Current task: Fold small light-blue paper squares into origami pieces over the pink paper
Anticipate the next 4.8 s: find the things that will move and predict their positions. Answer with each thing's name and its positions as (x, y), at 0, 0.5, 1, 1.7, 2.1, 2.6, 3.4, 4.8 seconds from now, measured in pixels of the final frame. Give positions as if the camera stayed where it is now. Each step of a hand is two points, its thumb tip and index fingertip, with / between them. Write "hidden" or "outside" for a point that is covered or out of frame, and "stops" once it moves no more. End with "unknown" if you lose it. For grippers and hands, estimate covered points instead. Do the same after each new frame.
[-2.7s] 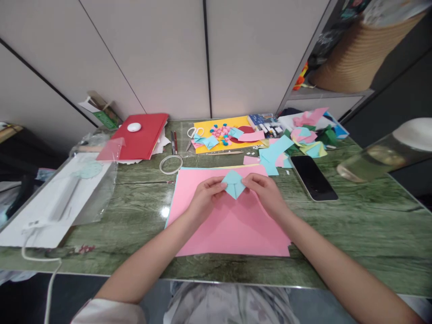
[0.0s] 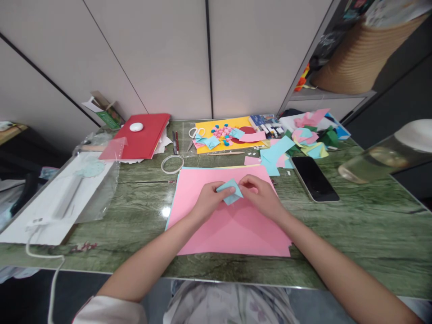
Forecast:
light-blue folded origami paper: (231, 192) (231, 188) (227, 191) (228, 191) (228, 192) (236, 193) (239, 194) (241, 187)
left hand: (235, 189)/(232, 195) (229, 185)/(232, 188) (232, 186)/(230, 192) (227, 181)/(226, 194) (226, 183)/(230, 178) (232, 188)/(233, 178) (233, 188)/(232, 181) (237, 198)/(234, 192)
right hand: (241, 187)/(242, 191) (241, 185)/(239, 188) (237, 189)/(235, 190) (236, 196)/(230, 181) (237, 193)/(235, 192) (239, 187)/(244, 188) (240, 186)/(243, 180) (240, 186)/(243, 185)

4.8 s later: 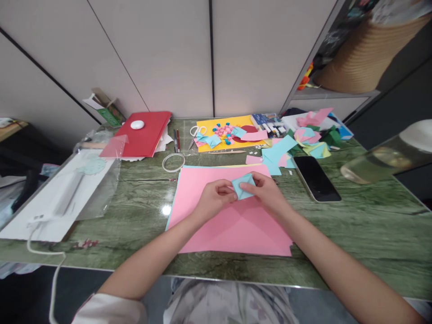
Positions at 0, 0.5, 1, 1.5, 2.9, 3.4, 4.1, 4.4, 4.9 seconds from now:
light-blue folded origami paper: (243, 186) (243, 185) (244, 185) (243, 187) (236, 183) (234, 182) (235, 185) stops
left hand: (239, 197)/(236, 191) (239, 197)/(237, 190) (240, 199)/(237, 194) (235, 193)/(237, 182) (229, 183)/(234, 180) (231, 182)/(234, 178) (232, 185)/(234, 179) stops
right hand: (242, 185)/(245, 184) (241, 184)/(245, 184) (244, 184)/(243, 178) (242, 181)/(244, 183) (237, 180)/(239, 188) (235, 182)/(236, 189) (236, 185)/(237, 193) stops

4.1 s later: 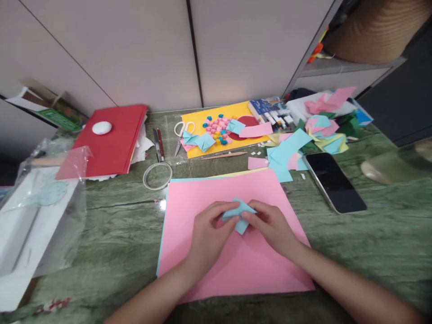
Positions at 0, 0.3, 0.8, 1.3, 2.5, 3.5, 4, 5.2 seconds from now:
left hand: (238, 218)/(239, 206) (238, 219)/(238, 208) (240, 224)/(243, 212) (240, 225)/(243, 213) (236, 217)/(232, 203) (241, 220)/(239, 208) (239, 221)/(242, 218) (239, 220)/(236, 209)
right hand: (242, 214)/(244, 223) (242, 215)/(246, 225) (245, 219)/(246, 230) (245, 219)/(250, 231) (249, 213)/(248, 230) (245, 220)/(247, 235) (247, 216)/(255, 234) (246, 217)/(253, 234)

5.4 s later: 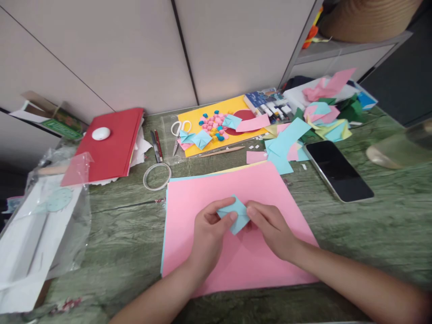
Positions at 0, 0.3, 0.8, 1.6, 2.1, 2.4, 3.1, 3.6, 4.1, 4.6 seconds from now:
left hand: (236, 214)/(233, 201) (233, 211)/(230, 199) (235, 212)/(229, 199) (237, 215)/(227, 194) (231, 209)/(227, 203) (224, 206)/(226, 204) (216, 200)/(230, 202) (235, 213)/(230, 205) (228, 208)/(229, 209) (222, 199)/(234, 209)

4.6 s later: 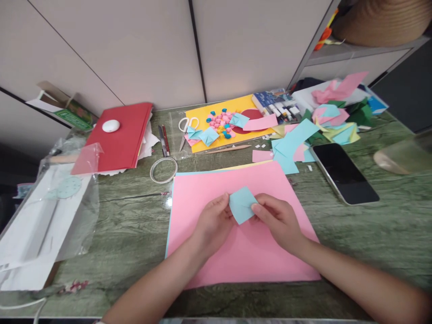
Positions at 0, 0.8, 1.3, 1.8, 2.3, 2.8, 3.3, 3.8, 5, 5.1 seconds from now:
left hand: (229, 193)/(241, 203) (237, 200)/(242, 195) (245, 208)/(240, 197) (247, 215)/(240, 201) (243, 210)/(237, 198) (238, 207)/(246, 199) (235, 202)/(236, 192) (233, 199)/(231, 192) (239, 205)/(242, 197) (234, 201)/(237, 190)
right hand: (253, 206)/(256, 219) (254, 202)/(260, 216) (252, 203)/(262, 216) (248, 212)/(260, 221) (248, 209)/(258, 220) (254, 201)/(265, 213) (258, 196)/(267, 209) (259, 197)/(260, 212) (257, 208)/(258, 220) (256, 204)/(260, 217)

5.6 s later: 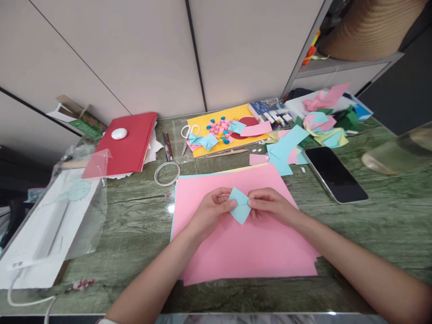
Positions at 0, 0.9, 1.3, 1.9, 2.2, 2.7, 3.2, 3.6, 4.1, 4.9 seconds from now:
light-blue folded origami paper: (240, 205) (242, 201) (244, 206) (241, 202) (238, 201) (235, 209) (235, 206) (231, 200) (237, 202) (240, 205)
left hand: (237, 203)/(237, 195) (238, 201)/(237, 192) (236, 200)/(241, 196) (232, 196)/(238, 192) (230, 194)/(236, 190) (229, 191)/(233, 191) (233, 197)/(233, 190) (230, 193)/(227, 186) (239, 202)/(236, 193) (245, 207)/(240, 196)
right hand: (248, 202)/(253, 214) (248, 195)/(247, 202) (243, 202)/(247, 206) (248, 194)/(246, 203) (249, 197)/(238, 188) (250, 202)/(246, 206) (249, 201)/(239, 200) (247, 203)/(240, 203) (244, 201)/(248, 199) (245, 200)/(252, 205)

